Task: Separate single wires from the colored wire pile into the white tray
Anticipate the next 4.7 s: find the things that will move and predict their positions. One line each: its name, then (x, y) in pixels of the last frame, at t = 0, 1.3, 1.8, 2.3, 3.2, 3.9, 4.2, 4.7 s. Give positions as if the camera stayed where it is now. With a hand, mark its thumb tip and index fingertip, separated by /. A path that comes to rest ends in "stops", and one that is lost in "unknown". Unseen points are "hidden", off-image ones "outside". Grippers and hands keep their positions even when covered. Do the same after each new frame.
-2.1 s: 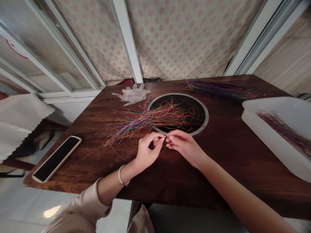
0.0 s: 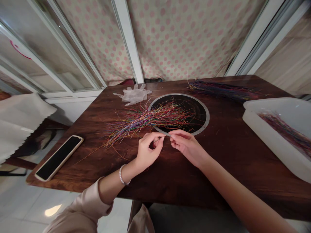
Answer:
thin orange-brown wire: (167, 135) (168, 138) (169, 143) (170, 143) (170, 142) (168, 138) stops
left hand: (163, 138)/(166, 138) (165, 140)/(167, 140) (167, 144)/(168, 148) (167, 146)/(169, 149) (167, 143)/(169, 146) (165, 140)/(166, 144) stops
right hand: (172, 136)/(170, 134) (171, 139)/(170, 139) (171, 143)/(170, 143) (173, 143)/(171, 143) (172, 141)/(172, 144) (172, 138)/(170, 140) stops

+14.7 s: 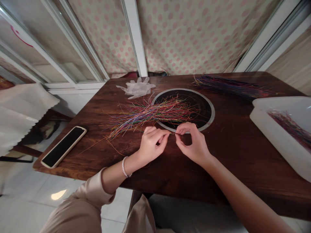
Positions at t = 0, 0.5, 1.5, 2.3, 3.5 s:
right hand: (179, 135)/(178, 132) (177, 135)/(179, 128) (178, 136)/(179, 132) (178, 133)/(186, 130) (175, 135)/(169, 130)

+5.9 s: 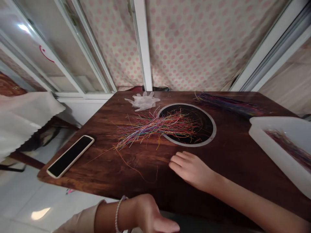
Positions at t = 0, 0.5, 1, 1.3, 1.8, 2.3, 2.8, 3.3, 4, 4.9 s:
thin orange-brown wire: (146, 181) (143, 178) (163, 145) (175, 145) (179, 134) (182, 125) (181, 125) (185, 125) (222, 114) (211, 136)
right hand: (175, 166)/(174, 169) (156, 172)/(160, 177) (179, 147)/(177, 149) (182, 146)/(178, 148) (203, 135)/(193, 135) (216, 126)/(210, 127) (218, 127)/(212, 126) (214, 126)/(212, 125) (232, 113)/(230, 113) (213, 135)/(211, 136)

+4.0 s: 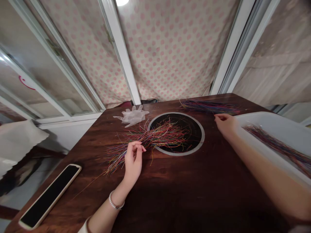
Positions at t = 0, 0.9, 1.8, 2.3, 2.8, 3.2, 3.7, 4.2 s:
thin orange-brown wire: (207, 119) (202, 141) (213, 130) (256, 124) (256, 125) hidden hidden hidden
thin reddish wire: hidden hidden hidden hidden hidden hidden (182, 136) (187, 133)
left hand: (141, 145)/(141, 145) (150, 151)/(154, 149) (150, 151)/(154, 150) (151, 151)/(154, 150) (152, 152)/(155, 150) (151, 152)/(155, 151) (158, 158)/(163, 155) (158, 155)/(160, 151)
right hand: (214, 117)/(213, 116) (203, 141)/(202, 141) (215, 130)/(212, 130) (229, 126)/(229, 126) (230, 128)/(231, 128) (210, 133)/(206, 132) (186, 139)/(183, 138) (204, 134)/(200, 133)

